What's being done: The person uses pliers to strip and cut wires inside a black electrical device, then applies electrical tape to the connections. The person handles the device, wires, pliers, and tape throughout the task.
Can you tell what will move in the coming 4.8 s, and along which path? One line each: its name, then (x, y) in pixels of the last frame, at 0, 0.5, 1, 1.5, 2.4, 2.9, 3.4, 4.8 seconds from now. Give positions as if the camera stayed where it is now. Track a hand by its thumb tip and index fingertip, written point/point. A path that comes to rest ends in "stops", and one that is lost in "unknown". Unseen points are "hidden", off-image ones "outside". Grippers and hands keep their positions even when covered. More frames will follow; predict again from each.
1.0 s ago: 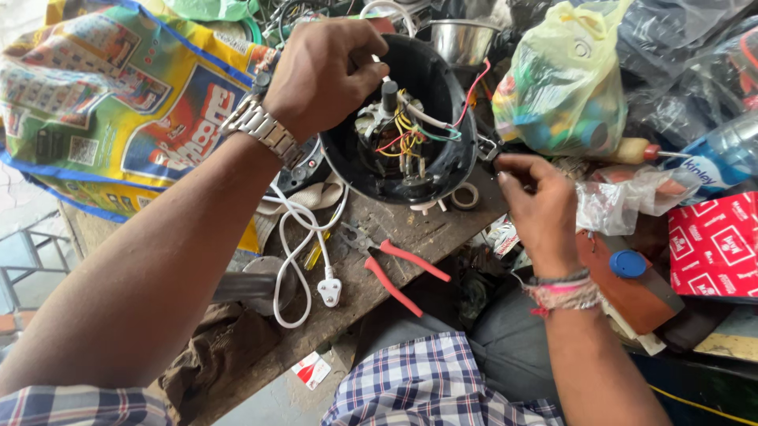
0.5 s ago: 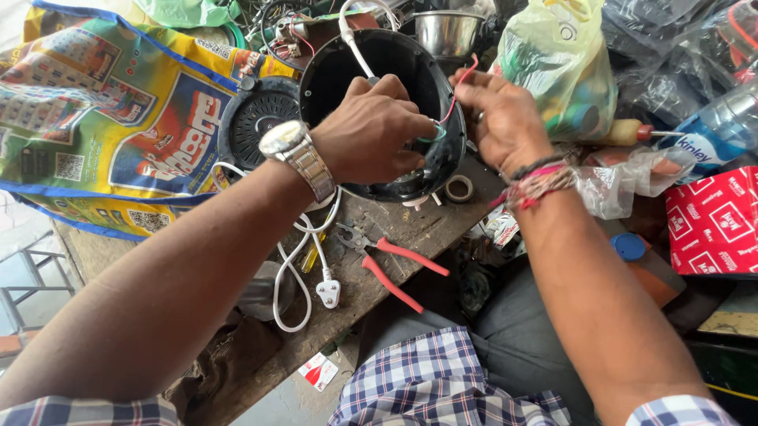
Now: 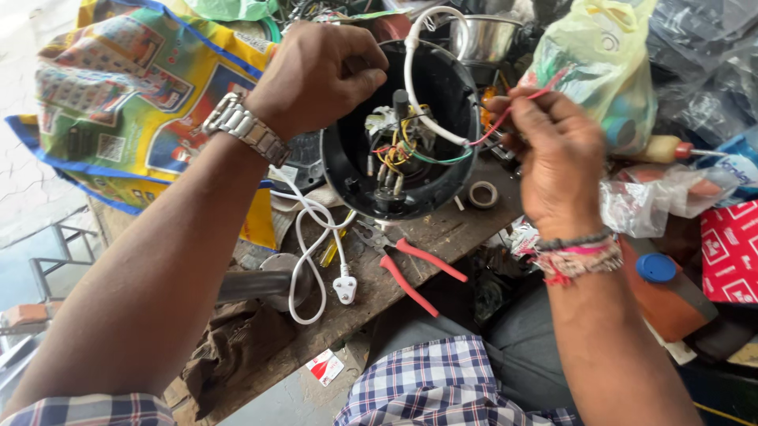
red wire: (512, 109) (544, 129) (517, 145) (466, 162) (453, 152) (447, 148) (445, 148) (450, 153)
left hand: (378, 79)/(379, 66) (388, 131)/(382, 102) (391, 97)/(404, 90) (435, 101)/(437, 89) (421, 117)/(431, 105) (424, 123)/(435, 115) (429, 128)/(440, 118) (373, 82)/(363, 75)
right hand: (523, 102)/(519, 99) (562, 123)/(552, 113) (534, 115)/(528, 98) (458, 124)/(461, 114) (445, 130)/(450, 132) (437, 132)/(446, 135) (437, 133)/(442, 144) (342, 309)/(331, 291)

